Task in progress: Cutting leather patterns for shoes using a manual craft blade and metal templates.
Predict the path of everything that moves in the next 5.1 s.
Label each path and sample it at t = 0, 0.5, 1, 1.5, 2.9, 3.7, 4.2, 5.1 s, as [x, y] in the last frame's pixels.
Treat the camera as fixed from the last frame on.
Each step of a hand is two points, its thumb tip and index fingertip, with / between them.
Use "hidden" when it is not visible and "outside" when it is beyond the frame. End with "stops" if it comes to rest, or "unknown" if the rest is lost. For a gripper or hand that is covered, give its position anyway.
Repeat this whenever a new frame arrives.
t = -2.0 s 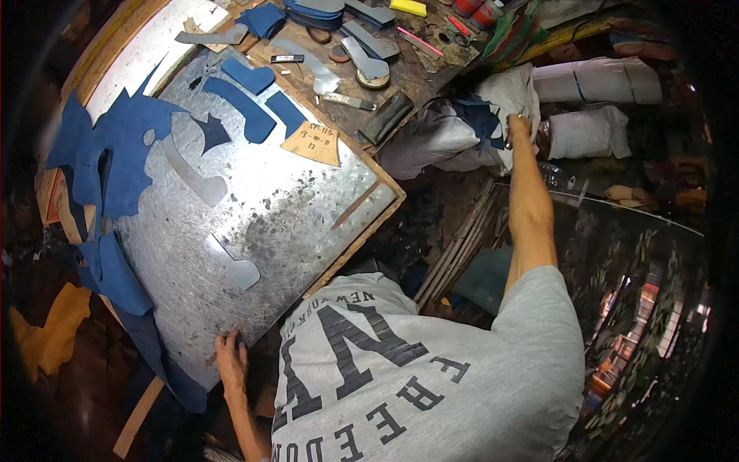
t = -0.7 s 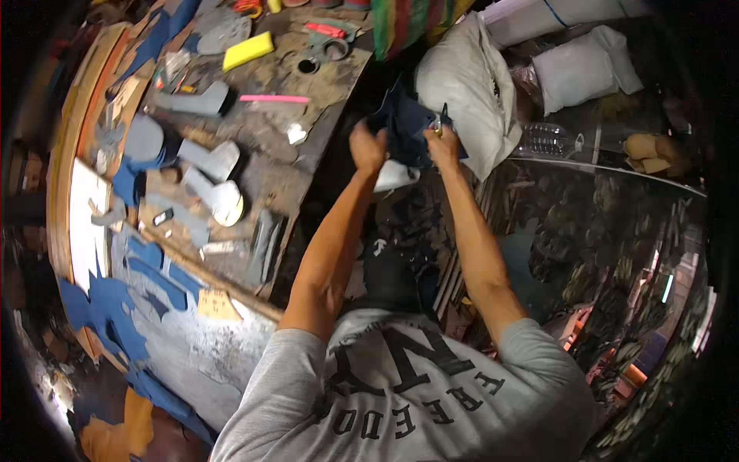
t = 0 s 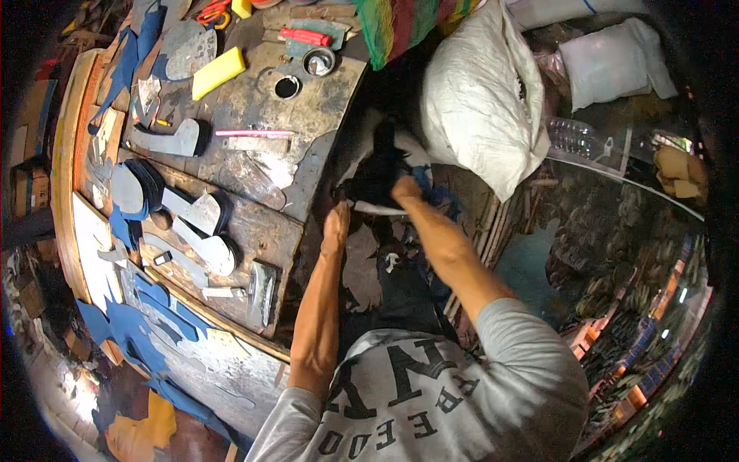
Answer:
craft knife with brass ferrule: [473, 166] [474, 187] [445, 157] [451, 175] hidden [423, 218] [430, 199] [442, 162]
bunch of blue leather scraps: [398, 176] [452, 180] [427, 175] hidden hidden hidden hidden hidden
small open white sack: [379, 191] [423, 195] [401, 186] [417, 171] [492, 178] [428, 186] [427, 178] [427, 180]
left hand: [366, 189]/[363, 181] [386, 202]/[392, 182] [400, 180]/[391, 181] [407, 175]/[410, 161] [415, 166]/[403, 161] [402, 144]/[400, 143] [416, 161]/[417, 140] [406, 213]/[403, 186]
right hand: [419, 176]/[425, 175] [461, 185]/[465, 185] [441, 162]/[449, 162] [439, 176]/[445, 172] [448, 158]/[453, 149] [424, 228]/[426, 221] [433, 232]/[430, 220] [428, 174]/[440, 164]

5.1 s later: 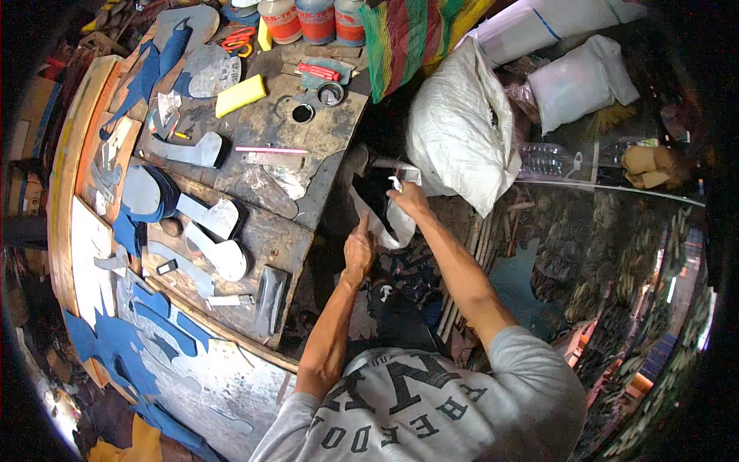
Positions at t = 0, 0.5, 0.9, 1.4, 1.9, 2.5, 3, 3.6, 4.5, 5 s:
craft knife with brass ferrule: [396, 184] [422, 178] [442, 174] [325, 306] [179, 340] [191, 333] stops
small open white sack: [385, 202] [377, 194] [383, 193] [341, 298] stops
left hand: [371, 235]/[364, 210] [373, 223]/[362, 202] [366, 235]/[351, 221] [254, 389]/[236, 384] [268, 409]/[242, 402] unknown
right hand: [385, 197]/[394, 186] [412, 190]/[415, 182] [437, 179]/[443, 171] [311, 308]/[313, 298] [185, 345]/[176, 334] [192, 339]/[179, 323] stops

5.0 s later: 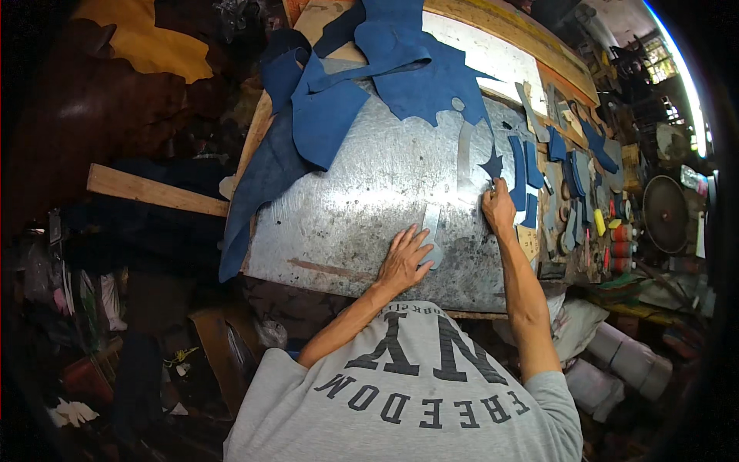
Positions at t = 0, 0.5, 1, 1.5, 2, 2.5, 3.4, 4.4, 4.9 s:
craft knife with brass ferrule: [492, 187] [491, 186] [490, 186] [490, 185] [486, 184] [457, 222] [547, 228] [521, 275] [491, 282]
short L-shaped metal template: [432, 237] [432, 237] [432, 237] [432, 237] [432, 237] [432, 237] [534, 219] stops
tan cardboard pattern with writing: [528, 243] [528, 243] [528, 243] [528, 243] [528, 243] [528, 243] [528, 243] [524, 258] [498, 260]
long blue leather strip: [361, 72] [361, 72] [361, 72] [361, 72] [361, 72] [361, 72] [361, 72] [361, 72] [342, 76]
right hand: [490, 191]/[496, 179] [489, 191]/[496, 178] [489, 190]/[495, 178] [489, 188]/[495, 176] [484, 189]/[491, 176] [454, 227]/[461, 218] [539, 228]/[540, 225] [516, 276]/[526, 258] [484, 280]/[498, 263]

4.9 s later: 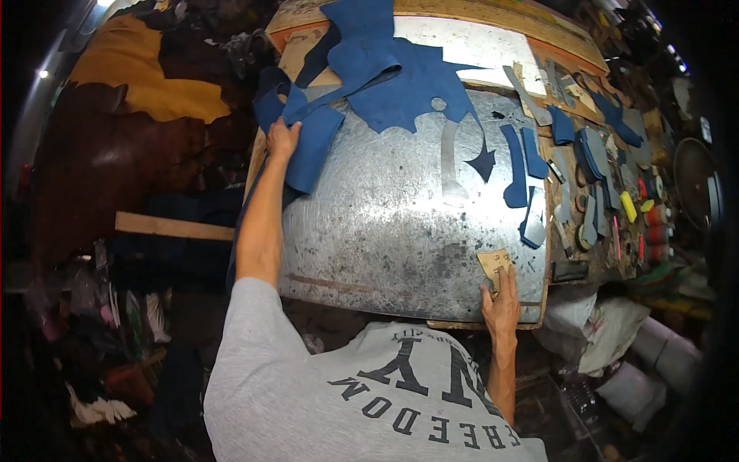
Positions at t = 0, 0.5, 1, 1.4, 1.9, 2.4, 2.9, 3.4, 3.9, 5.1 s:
craft knife with brass ferrule: [494, 289] [450, 297] [444, 295] [437, 326] [526, 272] [539, 223] [549, 233] [552, 230] [551, 231] [439, 249]
short L-shaped metal template: [535, 221] [535, 221] [535, 221] [535, 221] [535, 221] [534, 212] [539, 214] [540, 211] [540, 216] [405, 245]
long blue leather strip: [329, 97] [363, 132] [395, 219] [397, 221] [413, 252] [405, 223] [411, 232] [414, 248] [412, 254] [403, 255]
left hand: [298, 124]/[281, 117] [344, 155]/[348, 149] [397, 304]/[411, 286] [386, 190]/[398, 178] [370, 237]/[374, 231] [388, 249]/[387, 245] [385, 289]/[379, 283] [393, 312]/[381, 318] [425, 252]/[427, 221] [399, 256]/[390, 211]
right hand: [486, 287]/[502, 267] [437, 292]/[456, 274] [425, 296]/[426, 290] [419, 328]/[422, 318] [516, 264]/[523, 254] [527, 221]/[545, 216] [531, 233]/[551, 227] [532, 231]/[558, 222] [526, 234]/[553, 226] [430, 256]/[429, 252]

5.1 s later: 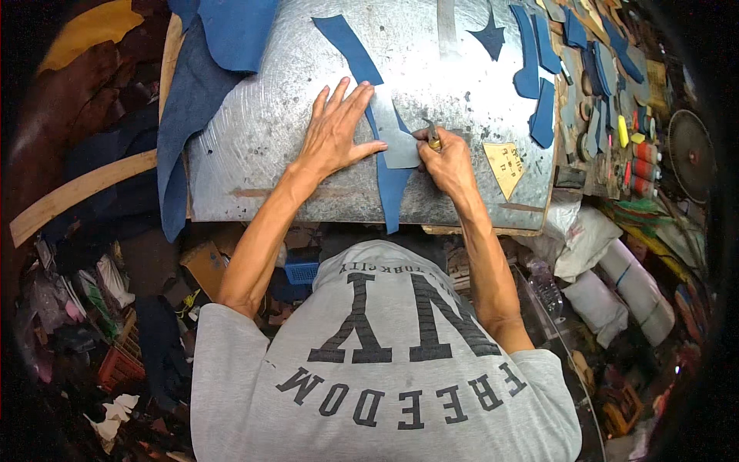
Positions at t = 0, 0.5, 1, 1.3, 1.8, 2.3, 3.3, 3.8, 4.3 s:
craft knife with brass ferrule: [433, 137] [436, 166] [435, 168] [433, 169] [461, 162] [392, 115] [384, 112] [389, 119] [393, 156]
short L-shaped metal template: [393, 133] [393, 134] [392, 134] [391, 134] [394, 137] [401, 102] [396, 97] [397, 101] [397, 122]
long blue leather strip: [387, 144] [391, 147] [391, 147] [391, 147] [393, 149] [395, 180] [397, 182] [399, 185] [405, 129]
right hand: [423, 146]/[419, 141] [424, 164]/[427, 144] [422, 166]/[425, 149] [422, 168]/[424, 151] [459, 173]/[463, 154] [393, 124]/[395, 110] [384, 116]/[383, 102] [389, 125]/[389, 111] [397, 162]/[398, 143]

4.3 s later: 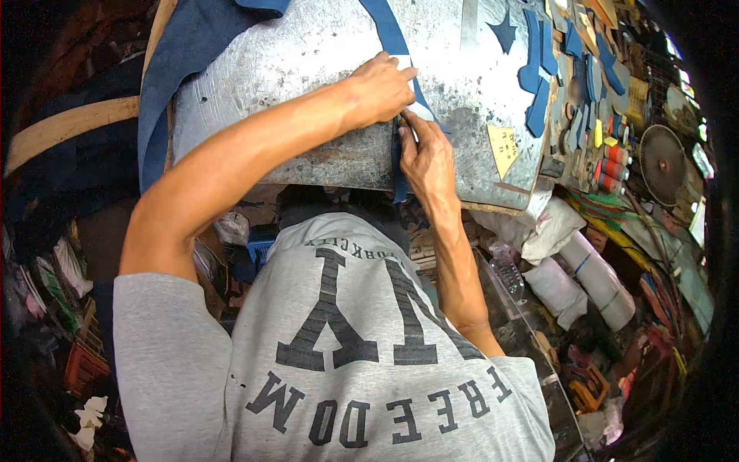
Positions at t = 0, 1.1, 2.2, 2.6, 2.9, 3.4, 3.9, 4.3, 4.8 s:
craft knife with brass ferrule: [405, 125] [409, 157] [434, 140] [439, 136] [442, 130] [435, 118] [426, 103] [430, 63] [410, 61]
short L-shaped metal template: [411, 92] [412, 108] [405, 100] [405, 101] [405, 103] [407, 100] [410, 98] [412, 104] [411, 105]
long blue leather strip: [413, 102] [404, 133] [402, 142] [402, 146] [402, 149] [411, 144] [423, 132] stops
left hand: [387, 111]/[395, 102] [386, 130]/[404, 107] [399, 126]/[396, 98] [398, 126]/[394, 99] [398, 126]/[395, 102] [408, 128]/[396, 104] [412, 130]/[400, 103] [409, 122]/[399, 85] [411, 122]/[396, 77]
right hand: [409, 130]/[410, 113] [414, 168]/[415, 152] [444, 140]/[429, 132] [455, 135]/[437, 128] [458, 126]/[440, 124] [453, 115]/[437, 118] [453, 104]/[437, 110] [440, 73]/[428, 62] [420, 64]/[410, 54]

